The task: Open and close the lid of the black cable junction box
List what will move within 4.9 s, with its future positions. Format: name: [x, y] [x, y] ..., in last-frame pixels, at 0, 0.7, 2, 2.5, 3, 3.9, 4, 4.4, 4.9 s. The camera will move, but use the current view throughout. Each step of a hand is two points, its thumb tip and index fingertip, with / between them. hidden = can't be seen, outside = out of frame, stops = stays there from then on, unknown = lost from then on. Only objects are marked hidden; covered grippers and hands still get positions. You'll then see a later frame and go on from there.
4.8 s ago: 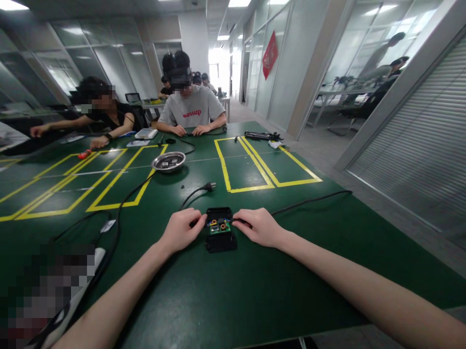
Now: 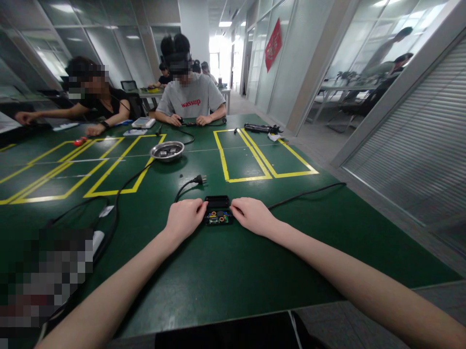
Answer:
black junction box lid: [217, 202] [217, 206] [222, 219] [221, 219] [222, 217] [220, 218] [219, 217] [220, 214] [226, 213]
left hand: [205, 203]/[199, 215] [207, 211]/[208, 205] [218, 218]/[214, 220] [221, 221]/[215, 220] [224, 228]/[213, 216] [224, 226]/[216, 220] [224, 227]/[217, 217] [224, 229]/[227, 205] [224, 227]/[228, 205]
right hand: [230, 208]/[233, 215] [230, 208]/[224, 205] [230, 233]/[222, 213] [223, 233]/[219, 219] [222, 233]/[219, 214] [225, 225]/[221, 216] [225, 226]/[221, 215] [229, 216]/[224, 206] [229, 223]/[225, 207]

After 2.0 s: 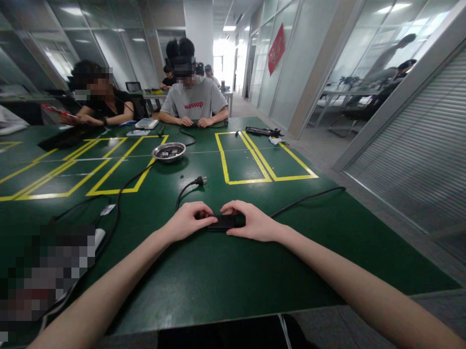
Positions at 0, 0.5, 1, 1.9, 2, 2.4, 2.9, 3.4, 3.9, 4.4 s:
black power cable with circuit board: [221, 223] [219, 223] [221, 221] [219, 222] [219, 221] [220, 218] [226, 218] [227, 217] [246, 185] [301, 163]
black junction box lid: [221, 220] [220, 220] [221, 218] [219, 219] [219, 218] [220, 215] [226, 215] [227, 215] [246, 184] [302, 161]
black junction box base: [221, 228] [221, 227] [222, 226] [219, 226] [219, 225] [220, 222] [226, 223] [227, 222] [245, 189] [300, 166]
left hand: [217, 219]/[214, 221] [220, 223]/[215, 221] [223, 229]/[213, 217] [223, 227]/[215, 221] [223, 228]/[216, 218] [223, 230]/[227, 206] [223, 228]/[227, 206] [220, 224]/[224, 211] [214, 215]/[224, 203] [215, 218]/[225, 214]
right hand: [229, 234]/[221, 214] [222, 234]/[218, 220] [221, 234]/[218, 216] [224, 226]/[220, 217] [224, 227]/[220, 216] [229, 218]/[224, 207] [228, 224]/[224, 208] [226, 230]/[226, 211] [246, 191]/[246, 184] [296, 165]/[304, 160]

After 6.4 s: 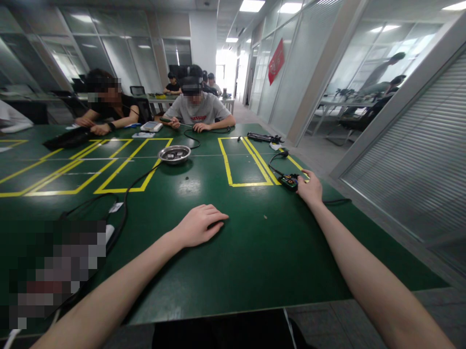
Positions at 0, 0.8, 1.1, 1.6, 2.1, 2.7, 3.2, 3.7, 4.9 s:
black power cable with circuit board: [290, 181] [275, 185] [238, 221] [234, 222] [237, 216] [223, 219] stops
black junction box lid: [295, 176] [272, 180] [222, 218] [219, 223] [223, 206] stops
black junction box base: [287, 185] [270, 190] [237, 233] [228, 232] stops
left hand: [222, 224]/[229, 221] [222, 223]/[228, 222] [226, 229]/[230, 214] [227, 238]/[223, 223] [221, 231]/[219, 206] [217, 229]/[223, 211] [213, 214]/[206, 215] [217, 228]/[210, 219] [212, 215]/[213, 213]
right hand: [298, 177]/[298, 172] [272, 187]/[274, 184] [238, 227]/[232, 219] [233, 229]/[230, 217] [248, 216]/[242, 212] [234, 217]/[233, 218] [235, 216]/[232, 212] [236, 217]/[233, 216] [235, 217]/[230, 210]

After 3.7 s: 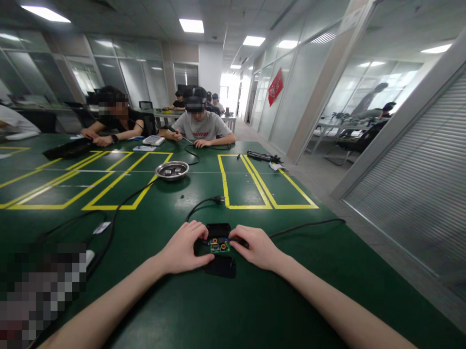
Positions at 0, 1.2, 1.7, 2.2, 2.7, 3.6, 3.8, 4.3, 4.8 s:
black power cable with circuit board: [219, 245] [219, 244] [217, 238] [222, 259] [219, 258] [219, 258] [217, 258] [217, 252] [217, 252]
left hand: [211, 254]/[204, 243] [206, 240]/[208, 236] [203, 230]/[191, 244] [204, 244]/[189, 259] [201, 246]/[190, 257] [207, 245]/[195, 257] [207, 242]/[196, 254] [206, 234]/[196, 247] [209, 235]/[202, 242]
right hand: [232, 242]/[229, 242] [231, 243]/[226, 235] [236, 227]/[246, 243] [240, 237]/[250, 254] [236, 243]/[247, 257] [231, 249]/[232, 249] [232, 249]/[229, 246] [228, 242]/[237, 250] [227, 245]/[234, 245]

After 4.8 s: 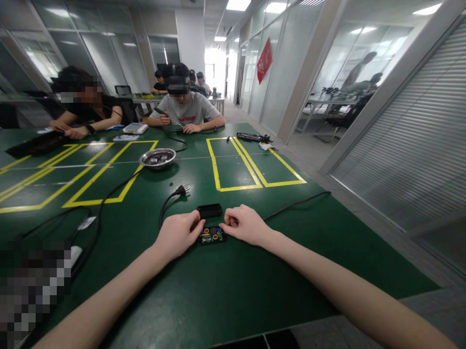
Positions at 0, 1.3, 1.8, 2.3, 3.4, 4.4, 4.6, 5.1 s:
black junction box lid: [210, 210] [210, 223] [210, 233] [213, 233] [215, 228] [215, 228] [214, 227] [217, 235]
left hand: [202, 220]/[196, 227] [198, 229]/[199, 224] [202, 227]/[202, 227] [207, 234]/[206, 231] [215, 239]/[201, 234] [212, 235]/[213, 229] [213, 239]/[216, 223] [212, 243]/[220, 230]
right hand: [220, 227]/[227, 226] [221, 221]/[214, 219] [223, 243]/[216, 236] [223, 243]/[216, 236] [218, 240]/[220, 229] [216, 239]/[215, 226] [215, 234]/[215, 226] [219, 228]/[217, 230]

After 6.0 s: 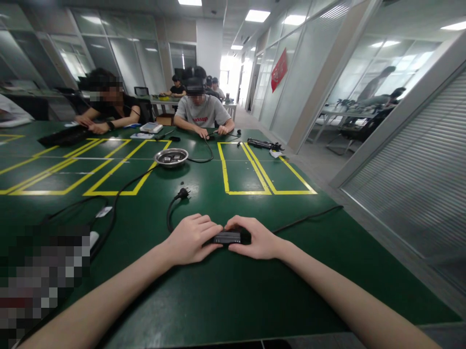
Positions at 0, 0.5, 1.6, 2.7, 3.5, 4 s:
black power cable with circuit board: [230, 238] [233, 228] [300, 190] stops
black junction box lid: [230, 235] [233, 226] [301, 188] stops
black junction box base: [230, 241] [233, 232] [299, 193] stops
left hand: [222, 244]/[221, 236] [218, 236]/[227, 220] [220, 244]/[228, 238] [219, 243]/[229, 235] [218, 243]/[232, 228] [219, 243]/[230, 233]
right hand: [229, 248]/[227, 234] [231, 236]/[230, 226] [295, 193]/[299, 185] [296, 191]/[300, 188] [294, 192]/[299, 186] [292, 190]/[300, 189]

